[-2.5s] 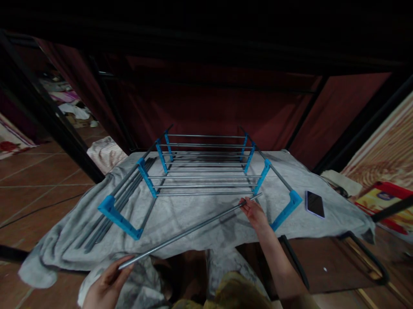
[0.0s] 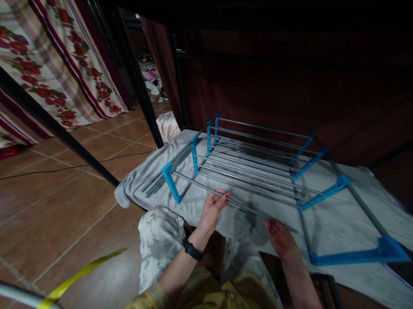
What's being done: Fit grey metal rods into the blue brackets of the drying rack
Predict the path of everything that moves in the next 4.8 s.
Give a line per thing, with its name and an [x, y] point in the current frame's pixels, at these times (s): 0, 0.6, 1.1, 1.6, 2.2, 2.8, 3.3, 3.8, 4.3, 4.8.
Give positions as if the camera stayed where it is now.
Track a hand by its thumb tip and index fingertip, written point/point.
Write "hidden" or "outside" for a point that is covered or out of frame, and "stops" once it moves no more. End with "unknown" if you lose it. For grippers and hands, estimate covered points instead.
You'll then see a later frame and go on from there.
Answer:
grey metal rod: [231, 199] [214, 172] [233, 154] [269, 193] [250, 206] [245, 207] [238, 206] [237, 203] [241, 206] [242, 205]
left hand: [227, 196]/[224, 193] [247, 199]/[242, 192] [246, 189]/[242, 176] [250, 205]/[254, 196] [239, 210]/[247, 204] [234, 210]/[241, 205] [220, 204]/[226, 201] [212, 198]/[214, 196] [201, 196]/[201, 194] [200, 195]/[197, 192]
right hand: [273, 221]/[275, 221] [256, 217]/[258, 215] [260, 220]/[260, 218] [273, 213]/[271, 212] [281, 209]/[280, 206] [275, 213]/[275, 212] [275, 214]/[276, 214] [282, 215]/[283, 217] [289, 216]/[290, 221] [290, 217]/[291, 223]

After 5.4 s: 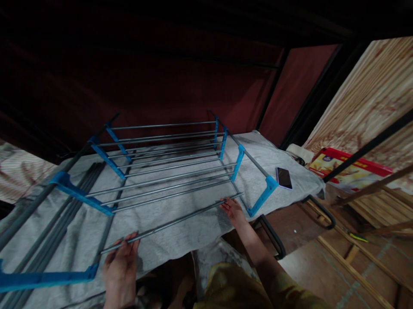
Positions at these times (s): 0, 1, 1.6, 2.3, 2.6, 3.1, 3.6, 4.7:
grey metal rod: [184, 218] [182, 220] [186, 222] [188, 222] [187, 223] [185, 224] [172, 230] [190, 245]
left hand: [130, 241]/[123, 244] [135, 242]/[133, 241] [144, 240]/[138, 240] [144, 239]/[140, 238] [145, 240]/[139, 241] [133, 240]/[135, 241] [116, 246]/[117, 243] [108, 264]/[105, 261]
right hand: [226, 198]/[228, 200] [230, 199]/[231, 202] [232, 203]/[235, 206] [231, 205]/[233, 206] [231, 206]/[233, 205] [233, 203]/[233, 204] [234, 212]/[234, 212] [259, 234]/[257, 225]

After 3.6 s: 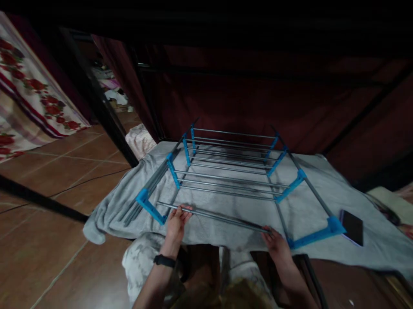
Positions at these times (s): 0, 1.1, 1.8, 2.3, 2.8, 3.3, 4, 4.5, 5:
grey metal rod: [216, 217] [227, 237] [228, 239] [228, 239] [226, 239] [226, 239] [225, 239] [223, 239] [223, 235]
left hand: [182, 209]/[183, 207] [176, 218]/[175, 215] [176, 222]/[174, 219] [178, 223]/[176, 222] [176, 225]/[176, 222] [181, 224]/[183, 223] [192, 225]/[192, 224] [195, 225]/[194, 223] [202, 220]/[201, 218]
right hand: [272, 231]/[272, 231] [297, 268]/[297, 258] [297, 267]/[298, 258] [297, 258]/[295, 256] unknown

